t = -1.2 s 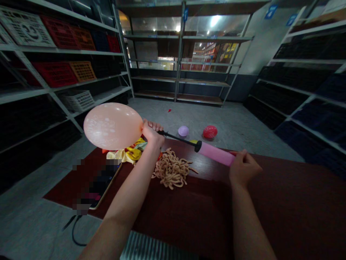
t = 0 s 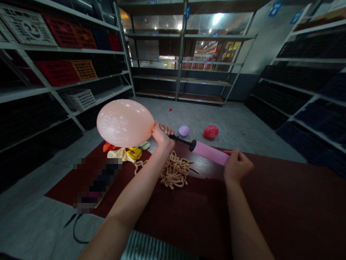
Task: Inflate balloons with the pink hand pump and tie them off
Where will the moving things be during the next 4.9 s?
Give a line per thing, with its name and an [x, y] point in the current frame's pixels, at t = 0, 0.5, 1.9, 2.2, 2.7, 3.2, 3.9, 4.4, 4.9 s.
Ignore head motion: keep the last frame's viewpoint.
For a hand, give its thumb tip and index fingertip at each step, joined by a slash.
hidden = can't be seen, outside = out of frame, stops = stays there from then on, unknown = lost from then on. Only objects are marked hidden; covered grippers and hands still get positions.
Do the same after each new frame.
peach balloon: [125, 123] [112, 126] [116, 125] [111, 128] [131, 128] [129, 130] [110, 125] [134, 125] [109, 120]
pink hand pump: [200, 149] [205, 149] [202, 148] [204, 150] [192, 148] [195, 148] [203, 149] [195, 148] [186, 140]
left hand: [159, 121]/[161, 131] [147, 118]/[149, 126] [151, 119]/[154, 128] [147, 118]/[151, 127] [162, 122]/[167, 133] [164, 123]/[168, 133] [146, 118]/[149, 126] [163, 121]/[171, 131] [153, 116]/[159, 127]
right hand: [236, 149]/[225, 151] [248, 151]/[233, 152] [237, 149]/[226, 151] [241, 151]/[229, 153] [221, 148]/[217, 155] [228, 149]/[220, 151] [243, 150]/[232, 152] [229, 148]/[221, 154] [189, 148]/[191, 136]

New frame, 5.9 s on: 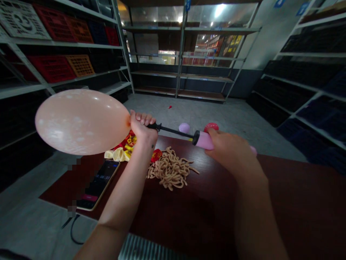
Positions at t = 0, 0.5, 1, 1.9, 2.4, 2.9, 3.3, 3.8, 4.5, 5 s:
peach balloon: [83, 122] [117, 127] [90, 115] [102, 122] [103, 119] [91, 120] [70, 129] [115, 115] [76, 127] [83, 128]
pink hand pump: [203, 140] [185, 143] [193, 142] [194, 140] [181, 141] [202, 146] [198, 137] [185, 141] [194, 136] [194, 138]
left hand: [130, 105]/[139, 121] [148, 111]/[157, 127] [138, 104]/[142, 121] [141, 108]/[150, 123] [144, 103]/[150, 123] [131, 102]/[132, 119] [121, 103]/[130, 119] [151, 109]/[156, 125] [123, 111]/[124, 119] [131, 109]/[139, 120]
right hand: [209, 148]/[208, 139] [191, 146]/[190, 140] [191, 154]/[195, 143] [196, 146]/[198, 137] [182, 146]/[186, 139] [202, 157]/[205, 150] [203, 143]/[204, 135] [187, 145]/[189, 138] [197, 141]/[201, 136] [195, 142]/[203, 137]

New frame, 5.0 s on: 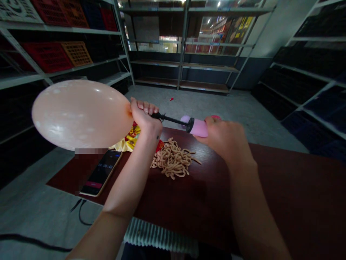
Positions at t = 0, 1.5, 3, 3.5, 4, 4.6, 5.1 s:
peach balloon: [82, 116] [105, 114] [69, 115] [95, 106] [89, 112] [108, 111] [85, 93]
pink hand pump: [197, 128] [204, 134] [192, 126] [188, 129] [207, 137] [190, 131] [191, 131]
left hand: [132, 96]/[141, 109] [147, 104]/[150, 114] [140, 94]/[146, 111] [148, 99]/[151, 112] [133, 97]/[135, 109] [152, 95]/[158, 115] [150, 92]/[152, 111]
right hand: [198, 132]/[206, 127] [206, 141]/[211, 137] [192, 131]/[197, 125] [184, 136]/[195, 130] [204, 146]/[208, 140] [191, 135]/[200, 129] [186, 139]/[196, 132]

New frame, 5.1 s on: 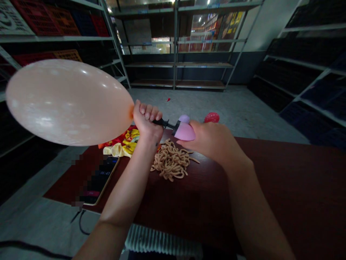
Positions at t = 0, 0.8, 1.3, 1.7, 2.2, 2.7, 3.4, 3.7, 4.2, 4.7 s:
peach balloon: [69, 103] [48, 117] [96, 119] [48, 103] [34, 108] [76, 125] [45, 114] [56, 124] [85, 124] [92, 112]
pink hand pump: [184, 131] [189, 128] [182, 131] [188, 129] [191, 126] [184, 127] [186, 127] [194, 127] [189, 131] [180, 131]
left hand: [139, 95]/[142, 114] [115, 94]/[122, 112] [142, 97]/[149, 117] [119, 90]/[128, 113] [101, 87]/[111, 110] [137, 97]/[146, 117] [124, 102]/[127, 113] [114, 102]/[117, 113] [139, 106]/[143, 117] [145, 105]/[147, 117]
right hand: [179, 140]/[190, 132] [189, 134]/[197, 125] [180, 135]/[188, 128] [187, 138]/[192, 128] [194, 134]/[198, 125] [187, 135]/[190, 125] [187, 135]/[191, 126] [195, 135]/[198, 125] [191, 135]/[194, 125] [180, 137]/[184, 130]

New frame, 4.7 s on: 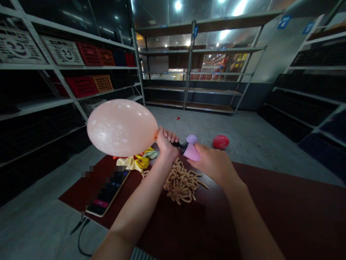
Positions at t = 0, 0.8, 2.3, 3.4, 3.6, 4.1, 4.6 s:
peach balloon: [122, 128] [110, 132] [98, 132] [120, 131] [107, 129] [103, 135] [128, 139]
pink hand pump: [191, 152] [204, 155] [202, 151] [194, 152] [196, 151] [202, 152] [198, 155]
left hand: [163, 126]/[164, 137] [149, 123]/[151, 133] [139, 121]/[142, 130] [160, 125]/[161, 136] [151, 123]/[152, 133] [140, 120]/[144, 132] [167, 128]/[171, 141]
right hand: [191, 157]/[196, 151] [204, 162]/[208, 156] [203, 157]/[207, 148] [191, 158]/[196, 149] [195, 159]/[199, 150] [203, 159]/[206, 149] [197, 159]/[199, 150]

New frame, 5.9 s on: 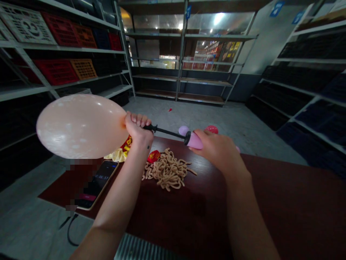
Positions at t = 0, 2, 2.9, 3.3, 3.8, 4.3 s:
peach balloon: [82, 126] [206, 124] [208, 114] [235, 100] [209, 105] [236, 105]
pink hand pump: [194, 141] [206, 196] stops
beige yarn: [170, 170] [170, 170] [170, 170] [170, 170] [173, 174] [176, 165]
left hand: [132, 110]/[134, 122] [191, 151]/[191, 152] [196, 133]/[195, 134] [176, 161]/[178, 159] [174, 162]/[178, 161] [184, 143]/[187, 145]
right hand: [193, 147]/[196, 136] [196, 157]/[190, 142] [199, 132]/[194, 132] [212, 118]/[208, 117] [204, 118]/[196, 119] [223, 115]/[219, 115]

